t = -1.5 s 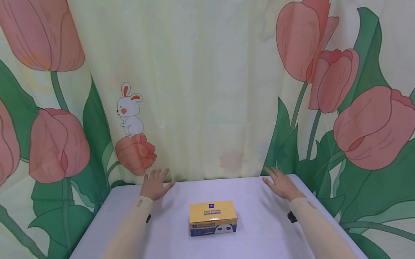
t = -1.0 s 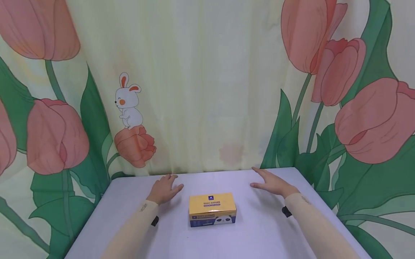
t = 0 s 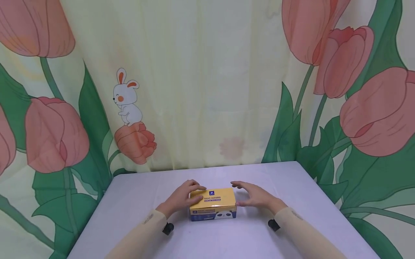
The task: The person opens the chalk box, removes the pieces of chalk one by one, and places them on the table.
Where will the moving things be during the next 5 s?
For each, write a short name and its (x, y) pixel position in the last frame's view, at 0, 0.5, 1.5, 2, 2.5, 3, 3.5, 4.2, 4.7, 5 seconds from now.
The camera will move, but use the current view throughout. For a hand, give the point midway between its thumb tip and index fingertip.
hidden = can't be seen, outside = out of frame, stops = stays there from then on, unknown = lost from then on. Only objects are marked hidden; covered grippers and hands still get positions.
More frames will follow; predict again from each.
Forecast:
left hand: (207, 195) (208, 201) (207, 202) (208, 204) (208, 204) (208, 197) (206, 181) (203, 173) (206, 189) (208, 191)

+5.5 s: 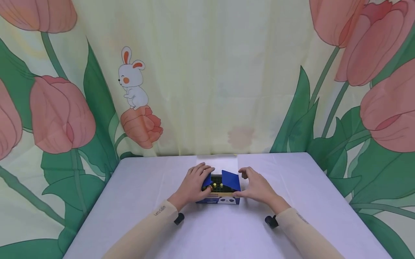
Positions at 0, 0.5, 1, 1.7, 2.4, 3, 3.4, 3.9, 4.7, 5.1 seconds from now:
light purple chalk stick: hidden hidden (233, 186) (233, 186) (233, 186) (233, 185) (234, 183) (235, 180) (248, 165) hidden
left hand: (215, 179) (217, 181) (206, 176) (197, 180) (197, 176) (198, 176) (198, 178) stops
right hand: (238, 184) (228, 182) (242, 180) (243, 185) (236, 187) (234, 186) (235, 179) (237, 173) (250, 156) (265, 154)

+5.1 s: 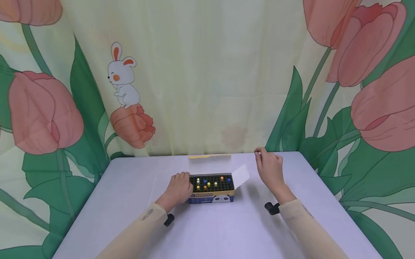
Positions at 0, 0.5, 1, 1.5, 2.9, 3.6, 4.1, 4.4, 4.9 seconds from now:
right hand: (258, 154) (276, 175) (287, 183) (288, 184) (230, 153) (225, 176) (227, 181) stops

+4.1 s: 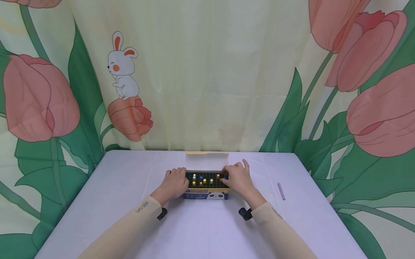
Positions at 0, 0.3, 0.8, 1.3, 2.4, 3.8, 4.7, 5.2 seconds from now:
blue chalk stick: (224, 178) (225, 177) (225, 177) hidden (225, 175) (247, 176) (262, 182) (268, 190)
right hand: (223, 179) (226, 180) (226, 179) (226, 176) (227, 167) (243, 164) (259, 172) (266, 180)

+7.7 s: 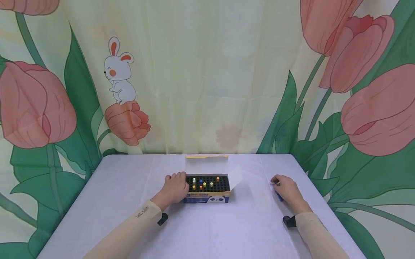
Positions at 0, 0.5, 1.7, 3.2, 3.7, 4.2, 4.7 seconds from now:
right hand: (276, 185) (269, 169) (220, 176) (219, 181) (219, 180) (219, 177) (220, 173)

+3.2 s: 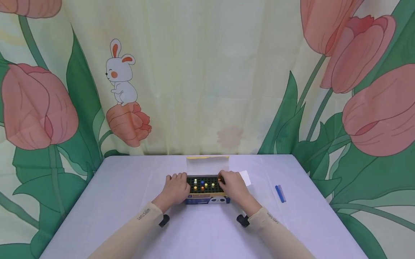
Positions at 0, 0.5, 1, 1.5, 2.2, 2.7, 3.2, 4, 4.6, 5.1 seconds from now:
orange chalk stick: (219, 180) (219, 179) (219, 178) (220, 177) (222, 172) (217, 183) (215, 183) (219, 177) (226, 171) (236, 166)
right hand: (220, 182) (220, 181) (220, 178) (221, 174) (226, 166) (227, 170) (217, 183) (221, 179) (230, 173) (240, 168)

